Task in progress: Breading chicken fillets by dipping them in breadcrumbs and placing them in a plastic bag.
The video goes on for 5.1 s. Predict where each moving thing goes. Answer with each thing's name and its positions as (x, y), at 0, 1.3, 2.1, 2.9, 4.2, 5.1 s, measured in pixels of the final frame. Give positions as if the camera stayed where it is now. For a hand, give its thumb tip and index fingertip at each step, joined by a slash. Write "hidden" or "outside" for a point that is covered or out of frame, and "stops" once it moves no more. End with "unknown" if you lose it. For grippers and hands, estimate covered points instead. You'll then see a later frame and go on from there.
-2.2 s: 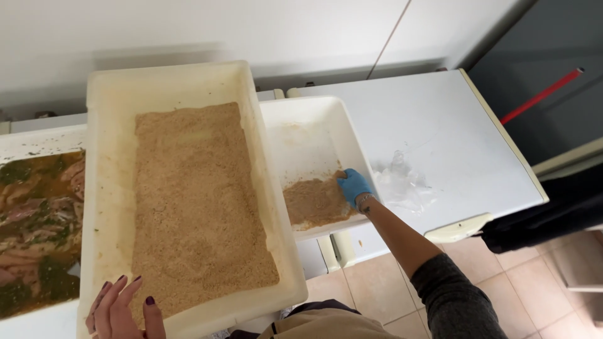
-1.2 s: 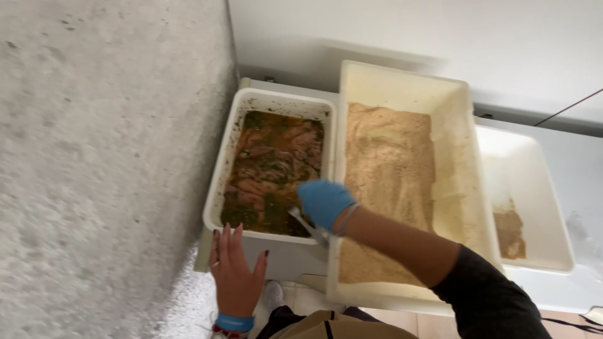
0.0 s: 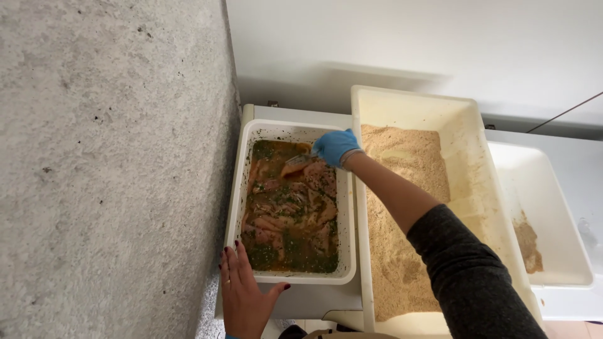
metal fork: (313, 155) (370, 198) (457, 213) (437, 194) (345, 263) (345, 263)
long chicken fillet: (296, 167) (313, 200) (397, 206) (395, 214) (395, 214) (401, 219)
left hand: (286, 285)/(236, 240) (388, 320)/(336, 279) (412, 314)/(367, 267) (408, 309)/(369, 265) (386, 338)/(356, 282) (390, 338)/(363, 289)
right hand: (323, 151)/(317, 153) (368, 196)/(361, 194) (460, 210)/(440, 207) (440, 202)/(441, 201) (410, 245)/(423, 223) (397, 222)/(390, 203)

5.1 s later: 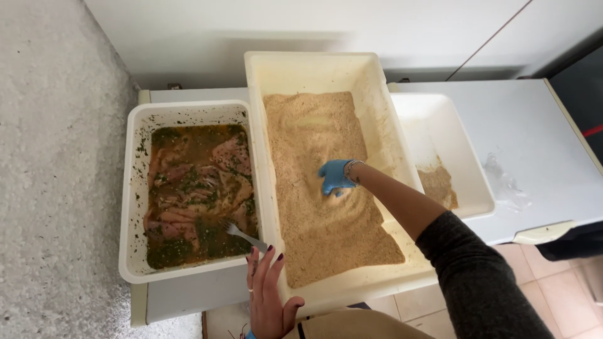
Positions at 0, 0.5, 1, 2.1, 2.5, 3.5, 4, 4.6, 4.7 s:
long chicken fillet: (330, 183) (329, 176) (324, 185) (344, 165) (335, 193) stops
left hand: (302, 299)/(277, 258) (298, 296)/(277, 262) (275, 278)/(277, 268) (300, 286)/(279, 259) (299, 285)/(279, 255) (233, 234)/(212, 218) (232, 230)/(212, 214) (173, 182)/(230, 157) (234, 210)/(280, 178)
right hand: (326, 186)/(319, 169) (321, 196)/(323, 196) (305, 168)/(310, 170) (344, 160)/(346, 147) (336, 247)/(325, 226) (347, 215)/(346, 194) (350, 219)/(350, 198) (358, 218)/(356, 197) (361, 218)/(360, 197)

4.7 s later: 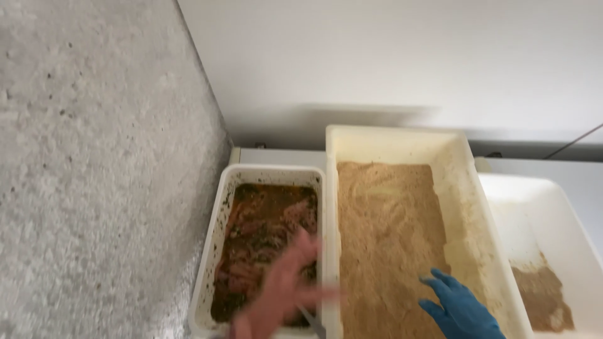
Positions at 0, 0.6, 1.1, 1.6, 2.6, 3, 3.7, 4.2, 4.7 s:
long chicken fillet: (396, 278) (396, 278) (396, 278) (391, 272) (385, 281) (387, 270) (382, 255) (375, 277) (375, 277)
left hand: (284, 300)/(333, 267) (346, 285)/(352, 256) outside/(357, 326) outside/(357, 328) outside/(349, 326) outside/(352, 322) outside/(350, 323) outside/(351, 324) outside/(353, 325)
right hand: (423, 302)/(423, 276) (380, 222)/(372, 205) (345, 219)/(350, 221) (380, 261)/(386, 260) (371, 233)/(376, 238) (376, 232)/(385, 214) (393, 273)/(389, 261) (400, 315)/(398, 278) (365, 237)/(373, 234)

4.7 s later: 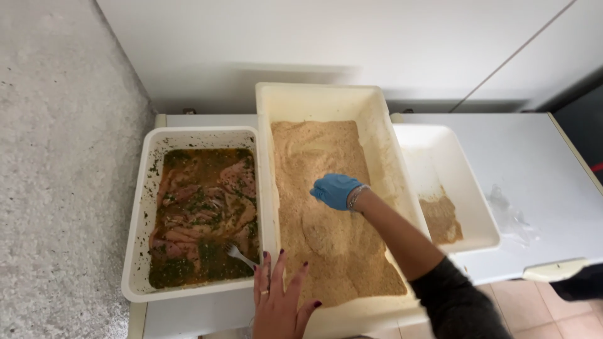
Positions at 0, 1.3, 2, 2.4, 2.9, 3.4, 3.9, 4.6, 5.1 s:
long chicken fillet: (319, 220) (319, 220) (321, 229) (322, 228) (319, 224) (352, 217) (483, 176) (424, 209) (444, 215)
left hand: (317, 299)/(302, 265) (311, 291)/(302, 263) (308, 293)/(301, 264) (308, 293)/(300, 266) (306, 293)/(302, 268) (314, 300)/(301, 266) (290, 293)/(281, 261) (265, 292)/(266, 272) (300, 309)/(284, 273)
right hand: (309, 193)/(317, 191) (302, 231)/(308, 230) (303, 218)/(311, 221) (319, 263)/(323, 255) (324, 235)/(324, 224) (351, 193)/(350, 183) (457, 167)/(456, 159) (418, 212)/(419, 215) (422, 178)/(425, 180)

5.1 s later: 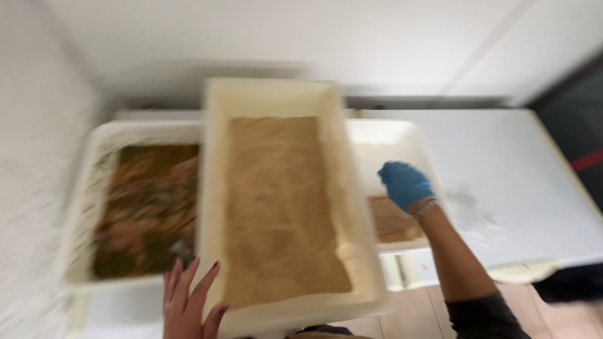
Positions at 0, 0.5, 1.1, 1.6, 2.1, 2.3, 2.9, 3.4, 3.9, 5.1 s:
metal fork: (183, 252) (200, 237) (155, 205) (149, 206) (171, 167) (184, 166) (247, 128) (298, 232) (272, 187) (292, 200)
tapered chicken fillet: hidden hidden (141, 220) (139, 219) (150, 190) (172, 189) (222, 152) (274, 221) (273, 219) (293, 230)
left hand: (229, 303)/(215, 268) (144, 278)/(97, 252) (139, 277)/(78, 243) (141, 276)/(77, 243) (150, 278)/(99, 246) (179, 292)/(141, 254) (238, 302)/(197, 264) (242, 295)/(208, 256) (240, 293)/(206, 256) (241, 296)/(203, 260)
right hand: (378, 176)/(382, 178) (215, 252)/(221, 249) (170, 204)/(167, 204) (165, 203)/(166, 202) (195, 172)/(195, 168) (210, 168)/(209, 166) (270, 133)/(268, 127) (313, 233)/(305, 229) (291, 192)/(289, 190) (314, 194)/(319, 197)

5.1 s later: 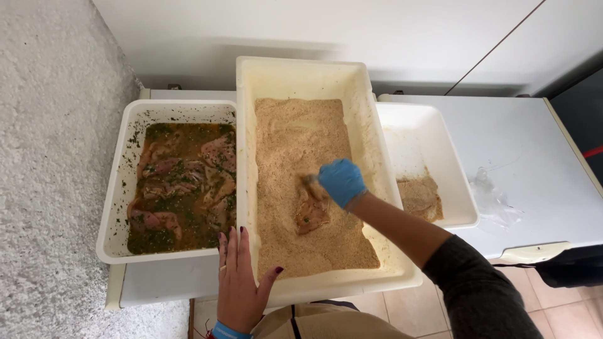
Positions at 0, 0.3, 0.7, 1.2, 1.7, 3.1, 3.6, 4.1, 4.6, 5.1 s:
metal fork: (315, 179) (337, 144) (334, 169) (205, 230) (212, 238) stops
tapered chicken fillet: (312, 209) (306, 183) (306, 183) (306, 183) (306, 183) (306, 183) (307, 187) (311, 183) (307, 180) (317, 180)
left hand: (278, 264)/(240, 231) (278, 264)/(239, 231) (258, 267)/(228, 233) (168, 280)/(143, 243) (240, 280)/(238, 232) (273, 283)/(260, 245) (269, 275)/(263, 245) (275, 273)/(268, 248) (268, 268)/(263, 238) (262, 268)/(254, 238)
right hand: (334, 174)/(340, 176) (347, 148)/(353, 150) (353, 176)/(345, 173) (217, 268)/(218, 259) (271, 266)/(294, 228) (297, 196)/(301, 188) (291, 167)/(298, 169) (298, 174)/(301, 172) (296, 214)/(298, 190) (310, 162)/(305, 160)

